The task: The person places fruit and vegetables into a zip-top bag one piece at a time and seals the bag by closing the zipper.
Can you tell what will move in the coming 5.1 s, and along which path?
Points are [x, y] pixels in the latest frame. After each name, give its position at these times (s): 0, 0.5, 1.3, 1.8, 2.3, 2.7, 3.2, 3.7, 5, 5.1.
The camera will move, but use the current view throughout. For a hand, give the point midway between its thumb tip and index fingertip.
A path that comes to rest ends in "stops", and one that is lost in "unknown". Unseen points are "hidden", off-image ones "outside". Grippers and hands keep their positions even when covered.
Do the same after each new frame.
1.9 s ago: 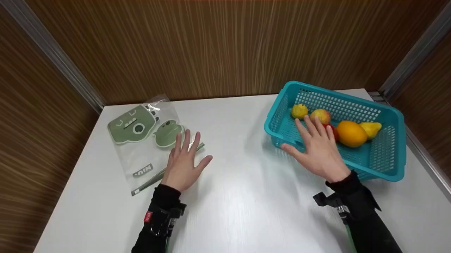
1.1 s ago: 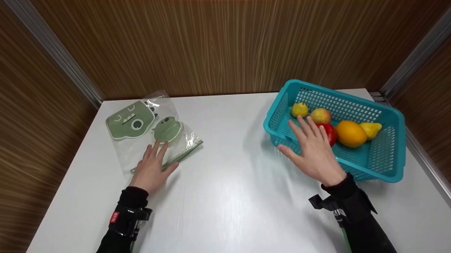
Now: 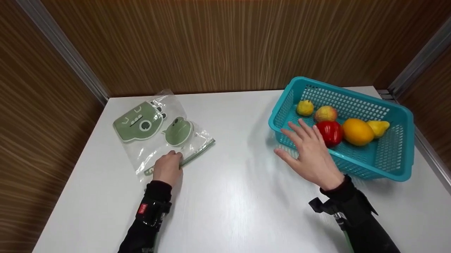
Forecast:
clear zip-top bag with green print: [159, 135] [162, 135] [186, 139] [197, 141] [200, 141] [198, 141] [201, 141] stops
left hand: [183, 164] [186, 158] [210, 157] [222, 163] [223, 164] [223, 163] [220, 147] [218, 144] unknown
right hand: [282, 140] [273, 146] [243, 131] [240, 139] [240, 139] [236, 142] [240, 136] [240, 139] [239, 143] [240, 145]

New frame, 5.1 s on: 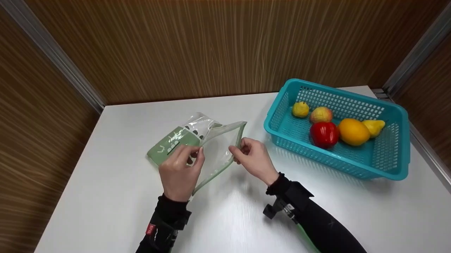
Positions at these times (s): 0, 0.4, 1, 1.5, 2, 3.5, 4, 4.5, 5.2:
right hand: [236, 149] [244, 150] [241, 149] [253, 134] [276, 134] [324, 133] [320, 137] [321, 135] [323, 130]

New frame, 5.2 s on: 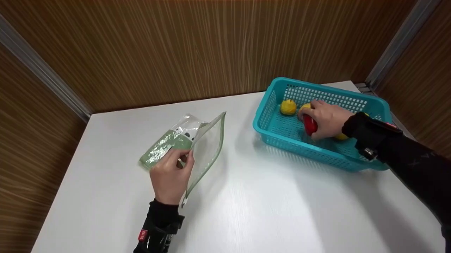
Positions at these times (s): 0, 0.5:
red bell pepper: [310, 124] [309, 107]
right hand: [311, 126] [308, 109]

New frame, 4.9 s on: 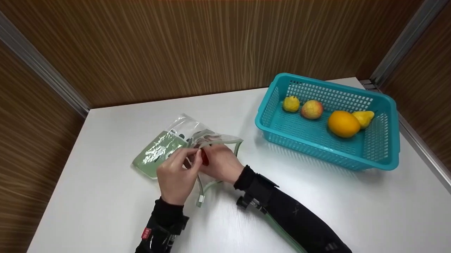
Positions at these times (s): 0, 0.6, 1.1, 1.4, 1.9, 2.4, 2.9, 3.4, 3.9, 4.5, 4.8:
orange: [344, 124] [344, 124] [344, 124] [344, 124] [344, 124] [344, 124] [344, 124] [343, 125] [340, 126] [339, 124] [333, 111]
right hand: [203, 158] [210, 159] [228, 161] [251, 149] [294, 133] [337, 113] [338, 115] [338, 119] [334, 124] [332, 122] [330, 113]

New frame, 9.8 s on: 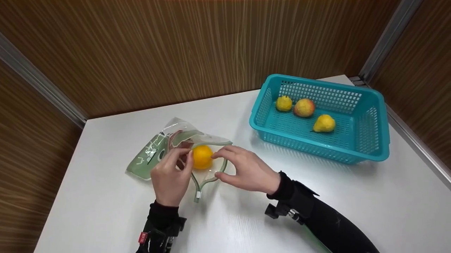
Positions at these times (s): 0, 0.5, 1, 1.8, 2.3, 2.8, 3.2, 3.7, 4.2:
yellow pear: [324, 124] [324, 124] [324, 124] [324, 124] [324, 124] [319, 127] [318, 128] [318, 125] [314, 115]
right hand: [218, 165] [236, 155] [279, 131] [317, 109] [317, 119] [320, 125] [321, 129] [322, 126] [316, 118]

